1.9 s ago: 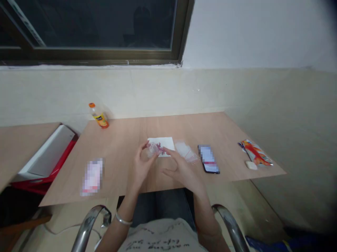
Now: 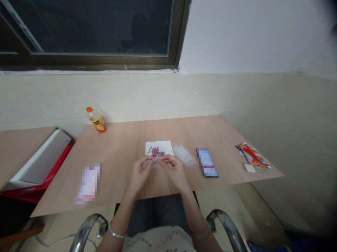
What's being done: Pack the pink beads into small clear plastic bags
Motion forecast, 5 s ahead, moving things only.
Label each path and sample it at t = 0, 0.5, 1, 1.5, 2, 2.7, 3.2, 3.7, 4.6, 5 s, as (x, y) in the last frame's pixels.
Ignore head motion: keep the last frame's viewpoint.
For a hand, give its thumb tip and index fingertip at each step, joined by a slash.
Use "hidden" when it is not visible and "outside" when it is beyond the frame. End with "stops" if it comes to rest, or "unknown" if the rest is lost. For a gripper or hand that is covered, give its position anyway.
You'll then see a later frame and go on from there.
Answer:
small clear plastic bag: (156, 163) (155, 162) (152, 158) (149, 146) (134, 135) stops
left hand: (155, 160)/(156, 161) (154, 158)/(156, 156) (149, 154)/(152, 155) (143, 151)/(144, 148) (132, 137)/(132, 133) (132, 145)/(136, 141) (164, 166)/(167, 160) (166, 170)/(170, 164) (162, 170)/(166, 166) (161, 169)/(163, 160)
right hand: (159, 160)/(159, 161) (157, 158)/(156, 159) (157, 153)/(152, 151) (153, 139)/(152, 137) (139, 146)/(139, 142) (139, 145)/(136, 140) (182, 160)/(184, 155) (185, 160)/(188, 156) (187, 160)/(187, 156) (189, 156)/(189, 153)

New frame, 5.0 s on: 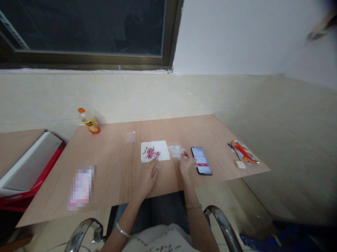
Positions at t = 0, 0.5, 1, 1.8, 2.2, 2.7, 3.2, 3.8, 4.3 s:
small clear plastic bag: (177, 151) (161, 163) (158, 166) (156, 171) (145, 165) (144, 162) (146, 162) (144, 160) (143, 160)
left hand: (157, 169)/(158, 160) (161, 165)/(159, 155) (157, 165)/(158, 164) (159, 179)/(158, 161) (151, 171)/(148, 156) (150, 168)/(145, 152) (151, 166)/(148, 155) (149, 165)/(144, 151) (148, 165)/(143, 152)
right hand: (184, 155)/(184, 152) (170, 158)/(167, 158) (162, 162)/(160, 162) (154, 173)/(151, 166) (160, 158)/(159, 157) (159, 156)/(158, 156) (151, 151)/(150, 151) (152, 155)/(152, 156) (151, 157)/(151, 157)

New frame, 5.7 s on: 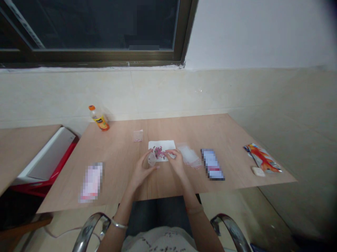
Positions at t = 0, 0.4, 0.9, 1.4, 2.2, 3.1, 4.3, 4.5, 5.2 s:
left hand: (158, 166)/(152, 150) (158, 166)/(152, 150) (159, 165)/(156, 157) (159, 167)/(155, 155) stops
right hand: (166, 153)/(165, 152) (163, 157)/(161, 156) (162, 151)/(161, 151) (161, 153)/(159, 152) (159, 157)/(158, 157) (160, 151)/(159, 150) (161, 155)/(158, 155) (161, 151)/(159, 150) (165, 152)/(164, 152)

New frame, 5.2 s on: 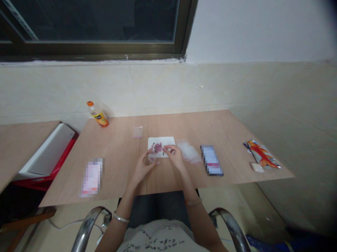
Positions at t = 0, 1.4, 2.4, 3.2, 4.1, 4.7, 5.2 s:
right hand: (164, 149)/(163, 148) (159, 153)/(159, 152) (165, 153)/(164, 152) (170, 147)/(169, 147) (158, 152)/(156, 150) (165, 155)/(164, 154) (161, 151)/(159, 149)

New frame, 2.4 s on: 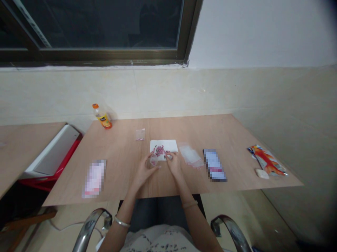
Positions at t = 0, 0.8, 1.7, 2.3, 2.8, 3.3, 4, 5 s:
small clear plastic bag: (154, 160) (156, 160) (156, 160) (153, 160) (153, 161) (154, 161) (157, 160) (161, 164)
left hand: (159, 166)/(154, 153) (160, 167)/(156, 154) (160, 165)/(156, 154) (160, 164)/(152, 155) (160, 164)/(153, 157) (161, 162)/(153, 157) (151, 157)/(152, 156) (155, 160)/(154, 160)
right hand: (167, 156)/(166, 154) (172, 150)/(171, 150) (160, 154)/(158, 152) (167, 158)/(166, 157) (163, 153)/(161, 151) (159, 160)/(155, 158) (164, 157)/(162, 154) (167, 156)/(165, 158)

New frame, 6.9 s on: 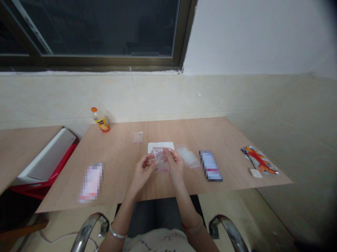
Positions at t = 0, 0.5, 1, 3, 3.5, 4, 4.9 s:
small clear plastic bag: (161, 160) (156, 163) (155, 165) (139, 135) stops
left hand: (157, 162)/(156, 159) (151, 153)/(153, 156) (151, 154)/(153, 158) (135, 131)/(134, 131) (141, 139)/(140, 134) (141, 139)/(140, 134) (139, 135)/(138, 130)
right hand: (166, 150)/(164, 151) (162, 153)/(159, 154) (155, 155)/(155, 155) (146, 143)/(144, 136) (189, 157)/(188, 152) (192, 167)/(194, 156) (199, 157)/(199, 156)

